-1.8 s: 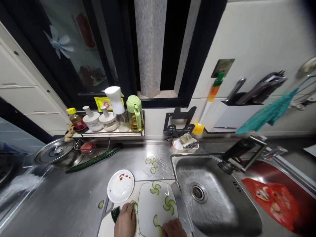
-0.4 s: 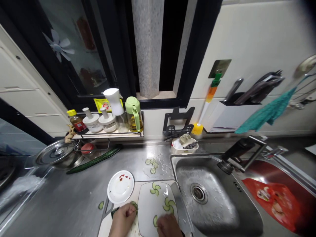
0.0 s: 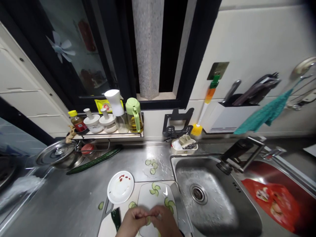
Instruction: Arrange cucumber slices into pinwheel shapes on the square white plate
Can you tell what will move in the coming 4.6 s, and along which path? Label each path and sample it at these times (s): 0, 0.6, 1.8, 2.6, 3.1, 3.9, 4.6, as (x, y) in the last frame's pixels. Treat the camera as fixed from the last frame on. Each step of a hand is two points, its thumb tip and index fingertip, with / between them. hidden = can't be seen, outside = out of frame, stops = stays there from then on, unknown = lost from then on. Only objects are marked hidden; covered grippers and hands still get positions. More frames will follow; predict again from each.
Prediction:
curved cucumber slice: (148, 219) (153, 225) (155, 224) stops
left hand: (150, 216)/(147, 218) (153, 211)/(154, 218) (149, 226)/(152, 226) (151, 230)/(152, 226) (149, 228)/(152, 226) (130, 211)/(132, 211) (137, 207)/(136, 213)
right hand: (153, 217)/(151, 216) (157, 224)/(155, 224) (162, 217)/(160, 219) (160, 220)/(158, 220) (161, 220)/(159, 220) (164, 228)/(161, 228) (155, 220)/(149, 214)

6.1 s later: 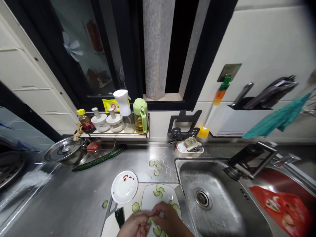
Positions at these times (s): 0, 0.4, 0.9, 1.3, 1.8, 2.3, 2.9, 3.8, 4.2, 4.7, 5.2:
curved cucumber slice: (150, 219) (148, 212) (146, 209) stops
curved cucumber slice: hidden hidden hidden hidden hidden hidden (136, 206) (145, 209) (145, 213) (147, 213) (146, 208)
left hand: (153, 218)/(151, 214) (148, 206)/(146, 209) (142, 207)/(142, 210) (140, 208)/(141, 211) (141, 208)/(142, 208) (137, 206)/(138, 208) (133, 207)/(134, 208) (141, 214)/(142, 216) (145, 207)/(144, 217) (148, 214)/(146, 209) (145, 206)/(143, 209)
right hand: (156, 218)/(152, 217) (157, 211)/(154, 212) (155, 203)/(152, 206) (153, 200)/(150, 205) (152, 200)/(150, 203) (153, 201)/(151, 203) (159, 221)/(156, 220) (151, 218)/(145, 212) (150, 218)/(149, 218) (154, 218)/(149, 218) (154, 216)/(151, 219)

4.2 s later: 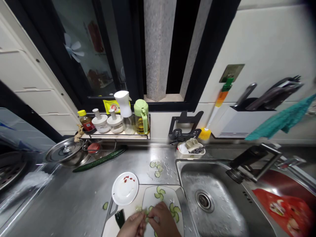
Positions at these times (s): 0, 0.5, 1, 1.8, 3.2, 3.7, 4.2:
curved cucumber slice: (146, 216) (148, 216) (147, 210) (149, 207) stops
left hand: (146, 210)/(145, 219) (149, 216)/(147, 211) (146, 208)/(144, 211) (144, 204)/(147, 207) (124, 182)/(126, 185) (126, 183)/(127, 187) (146, 209)/(146, 215)
right hand: (151, 221)/(150, 221) (155, 221)/(150, 221) (155, 219)/(151, 222) (155, 215)/(150, 218) unknown

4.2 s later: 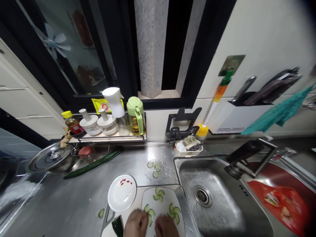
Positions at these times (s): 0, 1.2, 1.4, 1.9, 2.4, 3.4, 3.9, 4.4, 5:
small red chili piece: hidden hidden hidden hidden hidden hidden (121, 184) (122, 185) (155, 195)
left hand: (145, 213)/(146, 219) (145, 214)/(146, 219) (145, 213)/(146, 219) (143, 215)/(145, 220) (144, 214)/(146, 217) (143, 212)/(145, 210) (119, 187)/(121, 185) (121, 185)/(123, 187) (153, 195)/(156, 199)

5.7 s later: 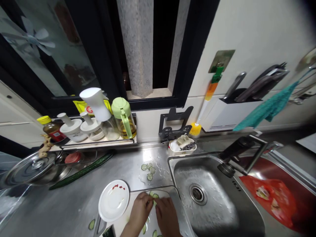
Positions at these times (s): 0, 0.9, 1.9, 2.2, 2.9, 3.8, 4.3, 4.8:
left hand: (151, 199)/(155, 201) (145, 197)/(149, 197) (150, 198)/(154, 199) (150, 199)/(154, 203) (146, 199)/(149, 200) (112, 189)/(114, 190) (131, 200)/(133, 202) (165, 218)/(167, 224)
right hand: (160, 206)/(154, 200) (160, 205)/(155, 199) (157, 196)/(155, 199) (157, 197)/(154, 199) (159, 198)/(155, 200) (156, 223)/(153, 224) unknown

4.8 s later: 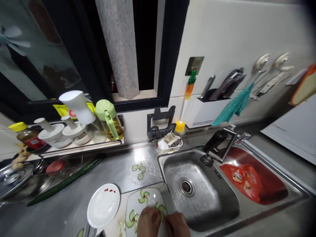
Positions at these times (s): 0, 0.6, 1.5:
right hand: (168, 220)/(164, 222) (165, 218)/(160, 212) (165, 214)/(161, 212)

